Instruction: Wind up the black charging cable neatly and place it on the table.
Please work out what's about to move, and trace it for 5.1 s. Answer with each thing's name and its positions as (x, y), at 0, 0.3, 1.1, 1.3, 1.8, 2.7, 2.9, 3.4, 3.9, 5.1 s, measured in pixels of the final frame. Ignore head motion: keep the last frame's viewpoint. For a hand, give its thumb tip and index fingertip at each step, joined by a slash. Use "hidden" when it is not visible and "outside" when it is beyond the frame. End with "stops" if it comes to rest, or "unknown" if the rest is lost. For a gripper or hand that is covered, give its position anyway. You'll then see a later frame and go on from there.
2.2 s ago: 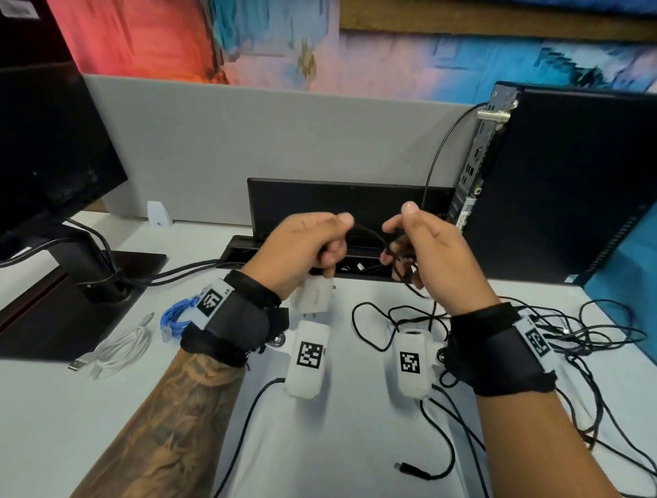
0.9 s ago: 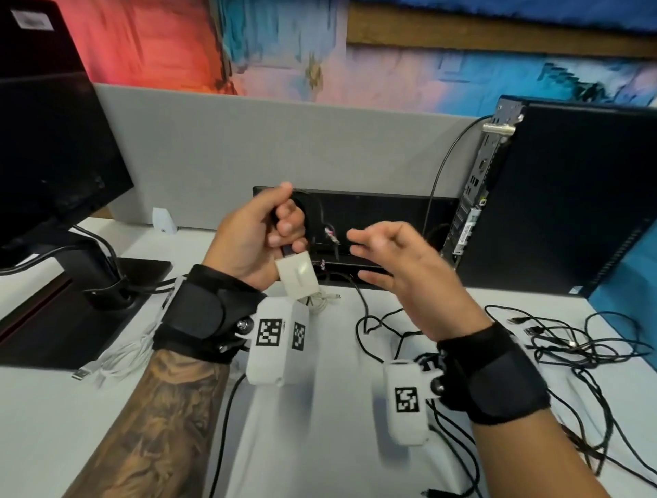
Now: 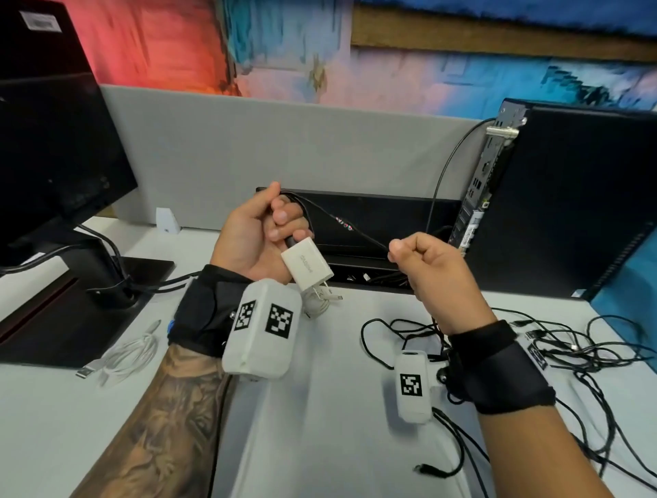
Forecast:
black charging cable with white adapter: (328, 226) (323, 228) (397, 249) (403, 251) (340, 241) (276, 222) (360, 252) (351, 232) (339, 236) (378, 251)
left hand: (279, 184)/(273, 206) (290, 196)/(300, 186) (371, 238)/(352, 268) (387, 255)/(363, 289) (314, 190)/(309, 213) (268, 194)/(280, 191) (344, 244)/(345, 262) (325, 200)/(334, 204) (334, 216)/(347, 221) (373, 246)/(363, 282)
right hand: (394, 241)/(393, 263) (336, 292)/(344, 319) (426, 226)/(430, 259) (426, 218)/(427, 252) (379, 247)/(366, 256) (395, 254)/(397, 284) (475, 204)/(461, 219) (399, 245)/(391, 261) (375, 258)/(377, 276) (410, 224)/(404, 236)

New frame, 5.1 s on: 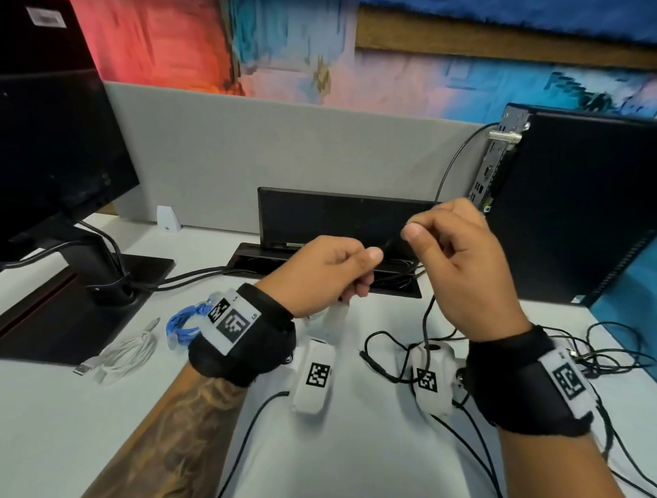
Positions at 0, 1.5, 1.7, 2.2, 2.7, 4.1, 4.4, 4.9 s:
black charging cable with white adapter: (380, 254) (362, 256) (362, 257) (371, 266) (333, 322) (351, 347) (359, 346) (371, 365)
left hand: (375, 248)/(364, 283) (346, 204)/(342, 243) (349, 211)/(345, 250) (356, 225)/(362, 252) (321, 281)/(323, 306) (344, 304)/(359, 326) (367, 328)/(368, 335) (384, 338)/(367, 357)
right hand: (412, 226)/(405, 238) (377, 254)/(349, 244) (363, 267)/(361, 274) (382, 253)/(387, 274) (372, 319)/(362, 312) (345, 338)/(343, 313) (370, 310)/(365, 308) (408, 289)/(392, 303)

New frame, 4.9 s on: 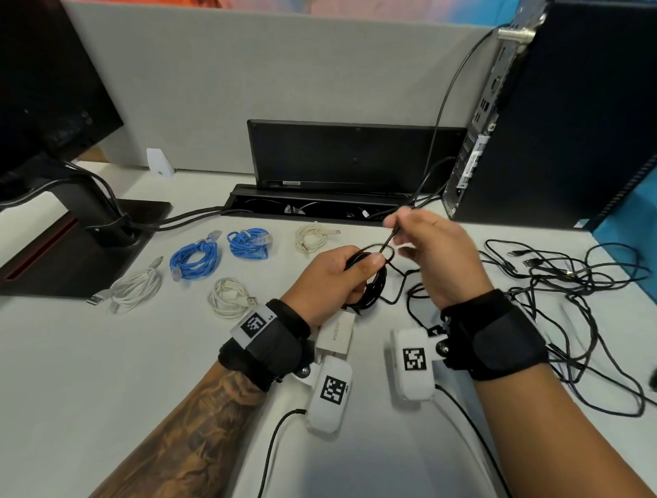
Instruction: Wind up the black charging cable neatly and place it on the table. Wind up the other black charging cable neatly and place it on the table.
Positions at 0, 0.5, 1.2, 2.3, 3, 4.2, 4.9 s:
black charging cable with white adapter: (366, 284) (368, 284) (355, 261) (354, 263) (368, 273) hidden (325, 317)
black USB charging cable: hidden hidden hidden hidden hidden (392, 282) (426, 141)
left hand: (379, 259)/(363, 277) (369, 256)/(375, 271) (348, 236)/(365, 239) (357, 248)/(360, 250) (369, 236)/(364, 251) (326, 274)/(316, 259) (461, 182)/(460, 171)
right hand: (403, 211)/(387, 224) (463, 189)/(447, 193) (372, 233)/(365, 214) (368, 236)/(365, 241) (395, 205)/(377, 226) (407, 247)/(405, 241) (435, 120)/(422, 129)

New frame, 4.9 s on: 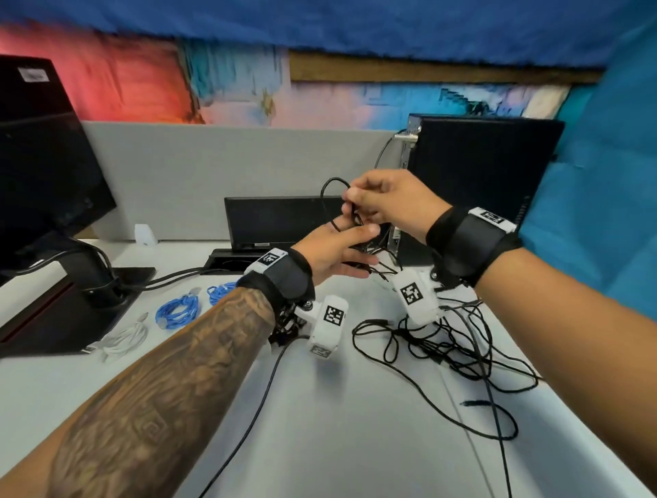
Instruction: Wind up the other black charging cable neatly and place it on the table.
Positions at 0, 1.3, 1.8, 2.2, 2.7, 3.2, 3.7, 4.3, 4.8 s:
black USB charging cable: (347, 205) (314, 179) (358, 277) (389, 175) (344, 177) (395, 243) (406, 202) (378, 176) (338, 133)
tangle of black cables: (447, 349) (447, 349) (447, 349) (447, 349) (447, 349) (424, 302) (440, 310) (425, 299) (411, 305)
left hand: (376, 229)/(377, 223) (206, 102)/(229, 121) (334, 151)/(323, 163) (397, 191)/(400, 205) (351, 155)/(361, 171) (383, 282)/(377, 290) (438, 251)/(401, 198) (362, 171)/(375, 176) (304, 95)/(318, 102)
right hand: (351, 192)/(345, 198) (459, 245)/(459, 261) (446, 215)/(459, 223) (397, 183)/(413, 138) (390, 273)/(390, 289) (451, 140)/(442, 159) (430, 149)/(413, 167) (370, 250)/(378, 204) (414, 324)/(419, 306)

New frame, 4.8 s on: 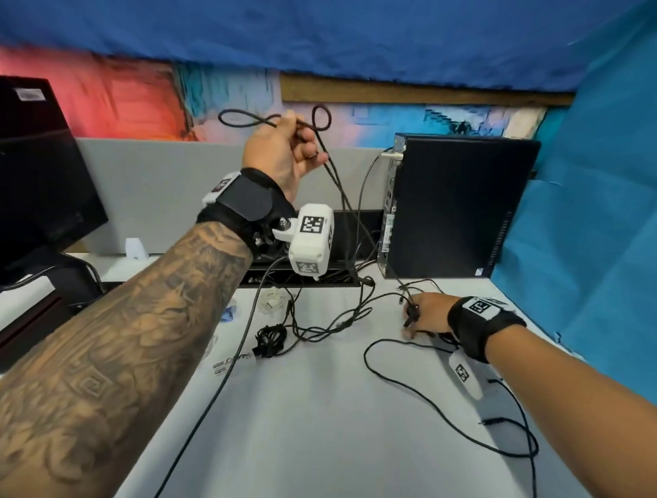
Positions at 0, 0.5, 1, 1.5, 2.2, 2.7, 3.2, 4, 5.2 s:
black USB charging cable: (323, 154) (340, 164) (362, 158) (378, 222) (345, 224) (315, 180) (281, 187) (335, 248) (355, 267)
tangle of black cables: (395, 318) (412, 321) (392, 329) (392, 329) (392, 329) (392, 329) (394, 346) (458, 309) (458, 309)
left hand: (291, 117)/(304, 124) (304, 110)/(318, 119) (334, 114)/(348, 121) (405, 268)/(398, 263) (361, 237)/(368, 244) (340, 194)/(342, 209) (308, 206)/(304, 222) (351, 271)/(346, 291) (352, 245)/(360, 276)
right hand: (401, 337)/(407, 319) (407, 293)/(410, 280) (353, 273)/(344, 272) (379, 216)/(365, 221) (381, 278)/(374, 274) (350, 312)/(355, 298) (420, 353)/(417, 350) (396, 284)/(375, 265) (355, 248)/(357, 257)

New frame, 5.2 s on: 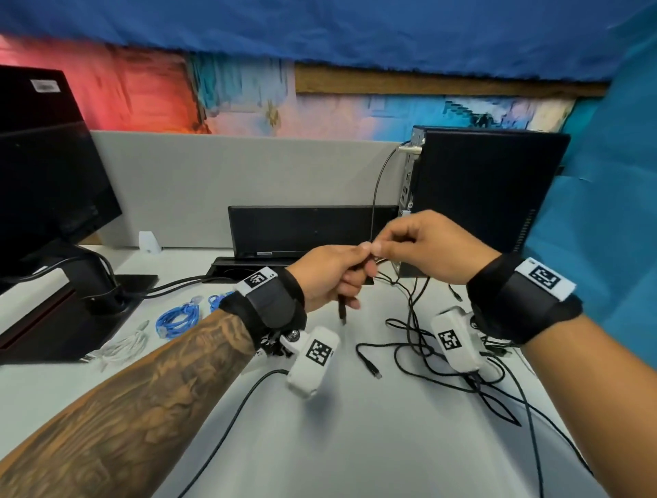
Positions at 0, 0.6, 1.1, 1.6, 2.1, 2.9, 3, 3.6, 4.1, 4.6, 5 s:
black USB charging cable: (372, 265) (315, 266) (297, 243) (327, 251) (309, 235) (317, 238) (305, 231) (328, 238) (292, 233) (316, 236) (282, 236)
left hand: (369, 242)/(377, 275) (300, 220)/(311, 215) (273, 199)/(281, 192) (323, 243)/(339, 256) (296, 216)/(308, 208) (311, 225)/(327, 218) (293, 218)/(305, 208) (320, 243)/(335, 248) (282, 215)/(292, 210) (307, 232)/(323, 236) (272, 214)/(283, 215)
right hand: (372, 246)/(374, 255) (317, 279)/(322, 296) (303, 277)/(303, 292) (336, 235)/(333, 246) (317, 250)/(315, 267) (330, 239)/(324, 255) (309, 261)/(314, 280) (347, 226)/(342, 236) (304, 272)/(324, 290) (332, 241)/(325, 251) (300, 270)/(317, 287)

